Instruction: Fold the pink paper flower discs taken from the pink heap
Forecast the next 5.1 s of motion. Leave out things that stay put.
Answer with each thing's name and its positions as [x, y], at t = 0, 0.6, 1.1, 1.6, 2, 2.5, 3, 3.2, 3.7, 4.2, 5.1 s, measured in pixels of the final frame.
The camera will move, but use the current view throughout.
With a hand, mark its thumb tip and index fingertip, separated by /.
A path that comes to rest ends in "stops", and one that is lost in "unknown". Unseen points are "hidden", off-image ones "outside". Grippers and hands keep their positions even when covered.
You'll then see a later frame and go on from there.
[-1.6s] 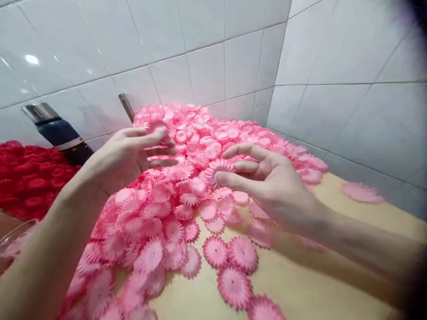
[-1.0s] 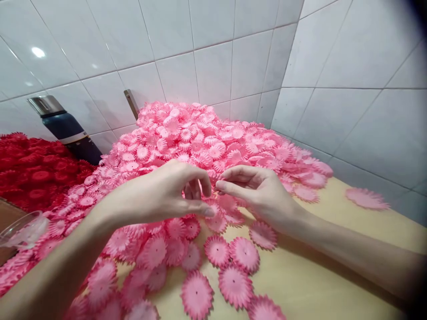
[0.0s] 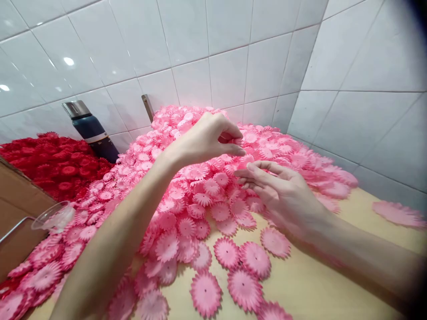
pink paper flower disc stack: [244, 166] [230, 182] [233, 184] [231, 186] [230, 188] [232, 191] [231, 191] [231, 192] [228, 187] [234, 194] [229, 187]
left hand: [241, 152]/[231, 161] [226, 190]/[234, 175] [241, 199]/[232, 180] [234, 198]/[224, 198] [235, 202]/[227, 199] [228, 197]/[227, 200] [230, 198]/[227, 202] [218, 189]/[217, 195] [199, 162]/[198, 166] [213, 173]/[212, 180] [232, 194]/[219, 202]
right hand: [248, 165]/[250, 169] [240, 177]/[242, 180] [235, 193]/[239, 187] [231, 193]/[237, 187] [232, 198]/[238, 189] [235, 196]/[246, 191] [229, 211]/[237, 194] [230, 210]/[235, 192] [233, 193]/[233, 181] [237, 190]/[231, 192] [228, 199]/[233, 187]

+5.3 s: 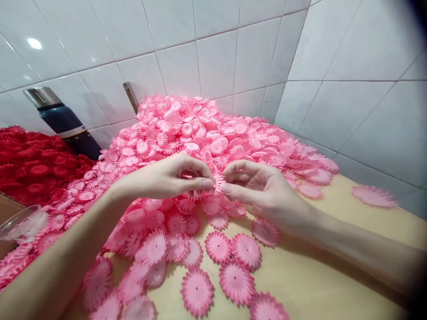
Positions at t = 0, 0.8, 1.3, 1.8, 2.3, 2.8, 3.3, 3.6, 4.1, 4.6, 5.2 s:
pink paper flower disc stack: [219, 182] [219, 186] [224, 175] [224, 181] [218, 180] [219, 176] [221, 180] [224, 179] [230, 177] [220, 178] [226, 169]
left hand: [221, 188]/[209, 198] [196, 169]/[194, 179] [196, 163]/[194, 172] [194, 161]/[193, 169] [223, 191]/[214, 194] [227, 191]/[201, 198] [225, 174]/[198, 190] [228, 182]/[197, 194] [236, 195]/[193, 189] [222, 192]/[186, 194] [217, 202]/[184, 202]
right hand: [221, 192]/[224, 179] [222, 188]/[235, 184] [232, 180]/[232, 175] [225, 184]/[220, 191] [223, 182]/[219, 191] [220, 185]/[219, 191] [217, 194]/[218, 190] [220, 190]/[215, 190] [235, 177]/[242, 200] [220, 189]/[216, 180] [232, 166]/[236, 181]

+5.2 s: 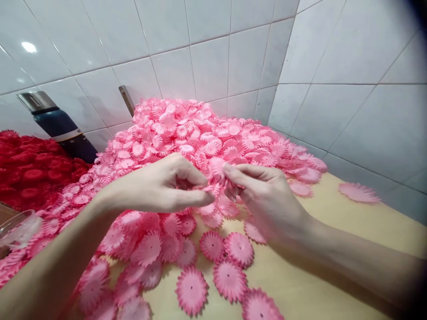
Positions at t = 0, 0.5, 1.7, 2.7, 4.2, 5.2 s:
pink paper flower disc stack: [217, 170] [217, 164] [214, 179] [213, 181] [216, 180] [212, 178]
left hand: [208, 202]/[175, 202] [166, 129]/[147, 106] [220, 192]/[205, 199] [204, 185]/[194, 199] [228, 192]/[205, 197] [221, 187]/[208, 191]
right hand: [222, 167]/[227, 181] [222, 167]/[223, 173] [214, 189]/[213, 174] [212, 184]/[217, 176] [214, 184]/[219, 179] [214, 186]/[219, 182]

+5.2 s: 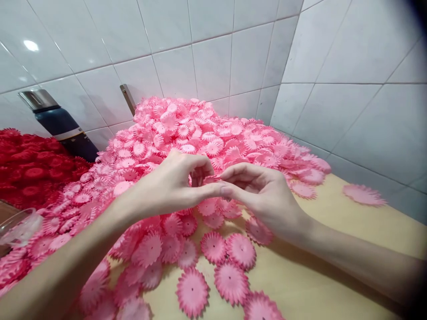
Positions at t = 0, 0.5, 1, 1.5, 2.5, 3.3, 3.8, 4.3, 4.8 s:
pink paper flower disc stack: [213, 179] [217, 175] [216, 180] [217, 182] [219, 179] [221, 180] [229, 173] [229, 170] [231, 178]
left hand: [222, 188]/[209, 191] [223, 181]/[196, 194] [227, 186]/[194, 198] [216, 199]/[183, 198] [229, 187]/[195, 196] [233, 188]/[199, 204] [239, 181]/[216, 207] [235, 183]/[208, 207] [231, 182]/[193, 198]
right hand: [215, 187]/[220, 182] [223, 176]/[221, 177] [212, 195]/[215, 184] [216, 179]/[223, 181] [218, 178]/[224, 186] [219, 185]/[219, 196] [221, 173]/[236, 186] [231, 169]/[236, 185] [233, 158]/[232, 177]

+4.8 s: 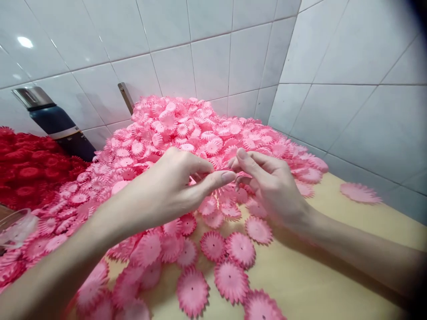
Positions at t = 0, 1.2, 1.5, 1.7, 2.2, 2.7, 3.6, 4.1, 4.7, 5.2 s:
pink paper flower disc stack: [232, 177] [217, 177] [215, 173] [215, 172] [217, 171] hidden hidden hidden hidden hidden
thick pink paper flower disc stack: [192, 292] [192, 292] [192, 292] [192, 292] [192, 292] [192, 292] [192, 292] [191, 263] [212, 178] [217, 173]
left hand: [232, 182]/[195, 197] [219, 178]/[204, 194] [220, 178]/[211, 186] [215, 173]/[208, 185] [222, 178]/[210, 185] [187, 143]/[188, 124] [207, 159]/[208, 152] [207, 156]/[208, 151] [224, 194]/[215, 187] [223, 184]/[217, 186]
right hand: [234, 157]/[233, 176] [217, 185]/[217, 175] [216, 183]/[219, 170] [215, 183]/[217, 170] [217, 183]/[220, 170] [209, 229]/[209, 212] [213, 305]/[206, 274] [203, 271]/[206, 281] [218, 174]/[215, 180] [224, 168]/[220, 171]

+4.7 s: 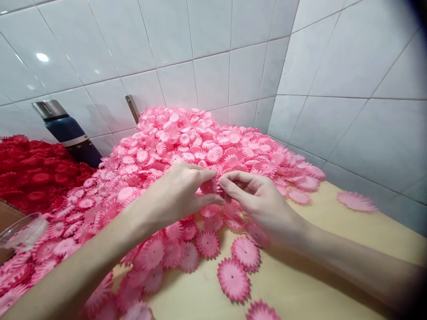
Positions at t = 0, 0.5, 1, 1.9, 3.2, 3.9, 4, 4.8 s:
left hand: [223, 200]/[215, 193] [222, 191]/[217, 193] [223, 194]/[231, 193] [222, 193]/[222, 195] [197, 190]/[186, 204] [216, 195]/[197, 205] [221, 201]/[200, 204] [207, 171]/[194, 191]
right hand: [217, 181]/[214, 187] [223, 176]/[219, 178] [220, 183]/[220, 178] [218, 191]/[219, 182] [222, 195]/[218, 197] [216, 198]/[228, 196] [216, 203]/[229, 199] [216, 187]/[240, 198]

